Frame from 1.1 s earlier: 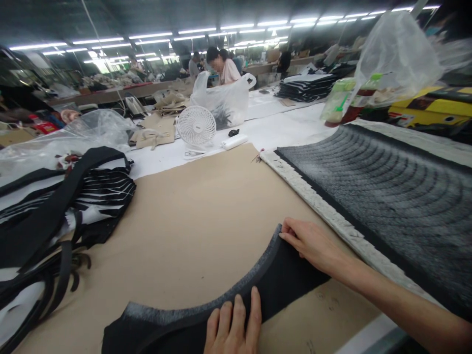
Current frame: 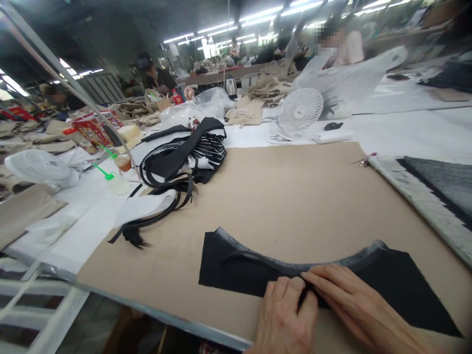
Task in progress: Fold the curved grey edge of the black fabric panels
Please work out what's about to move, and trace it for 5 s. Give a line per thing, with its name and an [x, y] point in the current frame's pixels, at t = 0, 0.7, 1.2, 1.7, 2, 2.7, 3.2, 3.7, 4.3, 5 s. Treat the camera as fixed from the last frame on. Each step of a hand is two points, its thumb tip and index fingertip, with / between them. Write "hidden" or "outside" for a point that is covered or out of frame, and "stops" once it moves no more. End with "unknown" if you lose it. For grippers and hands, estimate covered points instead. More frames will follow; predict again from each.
black fabric panel with curved grey edge: [302, 283] [302, 282] [314, 286] [310, 286] [307, 286] [303, 283] [303, 279] [303, 278] [302, 280] [312, 278]
thin curved black strip: [301, 275] [299, 271] [309, 269] [310, 274] [310, 272] [307, 279] [298, 275] [299, 266] [298, 268] [311, 269]
left hand: [305, 307]/[314, 290] [236, 254]/[246, 256] [322, 266]/[313, 274] [273, 291]/[288, 278] [254, 281]/[263, 266] [271, 288]/[270, 260] [293, 287]/[298, 271] [272, 257]/[266, 261] [260, 257]/[256, 267] [255, 260]/[254, 263]
right hand: [328, 293]/[305, 279] [310, 285]/[286, 269] [299, 270]/[298, 269] [318, 261]/[311, 267] [321, 265]/[314, 271] [308, 273]/[301, 277] [307, 278]/[296, 279] [315, 274]/[292, 268] [316, 273]/[291, 269] [297, 285]/[269, 270]

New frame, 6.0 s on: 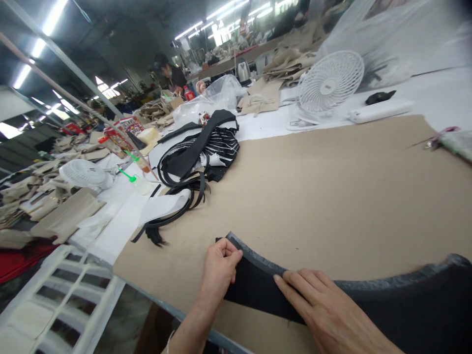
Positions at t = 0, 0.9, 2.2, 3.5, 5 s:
black fabric panel with curved grey edge: [350, 307] [345, 307] [343, 308] [310, 298] [308, 297]
left hand: [242, 250]/[235, 256] [234, 246]/[228, 247] [219, 252]/[232, 245] [222, 243]/[227, 244] [212, 246]/[224, 245]
right hand: [307, 308]/[274, 282] [270, 285]/[246, 262] [264, 284]/[246, 267] [240, 254]/[235, 253] [236, 250]/[230, 248]

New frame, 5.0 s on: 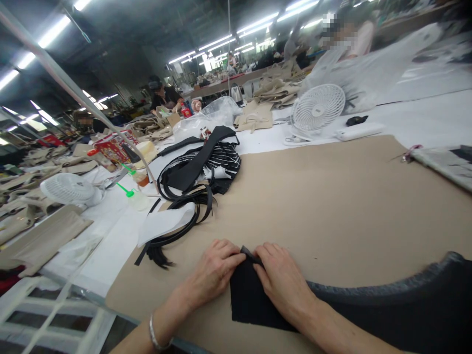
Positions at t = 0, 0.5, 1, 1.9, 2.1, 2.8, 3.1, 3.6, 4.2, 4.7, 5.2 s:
black fabric panel with curved grey edge: [351, 309] [346, 311] [347, 312] [354, 316] [352, 314] [353, 316] [358, 318] [360, 322] [354, 322] [354, 320] [356, 318]
left hand: [238, 262]/[249, 260] [237, 269]/[247, 258] [238, 272]/[246, 259] [233, 279]/[244, 258] [230, 276]/[241, 259] [228, 280]/[238, 262] [227, 277]/[238, 267] [253, 267]/[267, 268] [259, 271]/[275, 273] [260, 282]/[278, 272] [259, 284]/[279, 275]
right hand: [260, 265]/[254, 263] [260, 265]/[252, 265] [261, 271]/[247, 263] [259, 275]/[243, 257] [260, 277]/[242, 257] [256, 275]/[235, 254] [258, 273]/[242, 247] [278, 276]/[275, 271] [290, 282]/[281, 281] [310, 290]/[293, 291] [317, 295]/[305, 299]

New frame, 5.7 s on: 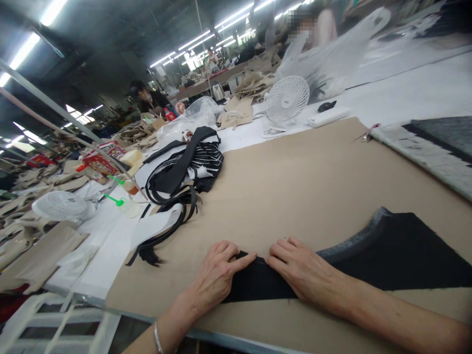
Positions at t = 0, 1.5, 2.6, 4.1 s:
black fabric panel with curved grey edge: [304, 278] [323, 281] [338, 283] [345, 286]
left hand: [238, 265]/[256, 255] [271, 277]/[293, 264] [320, 278]/[333, 270] [331, 292]/[358, 268]
right hand: [281, 268]/[270, 269] [324, 271]/[324, 277] [351, 271]/[340, 264] [389, 269]/[400, 275]

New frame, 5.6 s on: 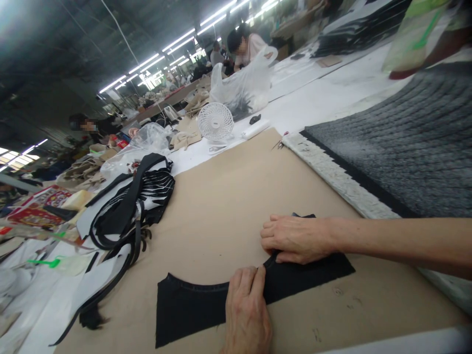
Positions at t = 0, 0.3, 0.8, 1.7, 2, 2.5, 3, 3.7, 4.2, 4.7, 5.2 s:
black fabric panel with curved grey edge: [237, 299] [239, 297] [240, 299] [244, 300] [245, 301] [249, 301] [251, 300] [254, 296] [252, 295] [249, 295] [247, 296]
left hand: [253, 290]/[266, 268] [258, 286]/[270, 259] [262, 282]/[279, 259] [275, 278]/[285, 250] [282, 266]/[290, 248] [289, 256]/[296, 242] [291, 257]/[300, 239] stops
right hand: [281, 261]/[278, 255] [285, 255]/[287, 256] [294, 252]/[292, 248] [301, 253]/[303, 252] [305, 254]/[295, 240] [305, 235]/[298, 236] [308, 236]/[301, 236] [311, 233]/[308, 234] [312, 229]/[310, 232] [313, 226]/[307, 231] [311, 223]/[303, 226]

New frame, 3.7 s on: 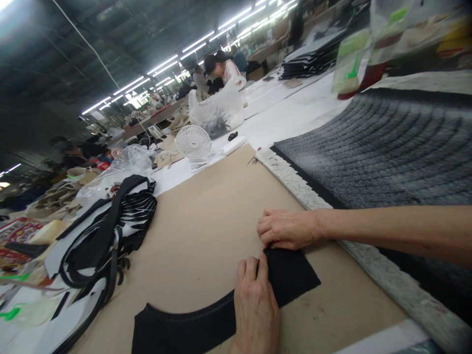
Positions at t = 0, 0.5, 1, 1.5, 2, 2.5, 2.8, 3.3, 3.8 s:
black fabric panel with curved grey edge: [219, 323] [217, 322] [215, 322] [213, 324] [212, 324] [212, 331] [206, 347] outside outside
left hand: [259, 277]/[265, 252] [258, 276]/[265, 251] [259, 279]/[265, 252] [257, 278]/[264, 253] [256, 281]/[262, 256] [255, 312]/[261, 286] outside/[247, 336] outside outside/[166, 346]
right hand: [274, 248]/[270, 250] [274, 244]/[271, 248] [273, 241]/[269, 247] [274, 239]/[266, 242] [270, 237]/[264, 244] [279, 243]/[264, 249] [285, 274]/[271, 280] [280, 330]/[270, 330] [239, 344]/[236, 327]

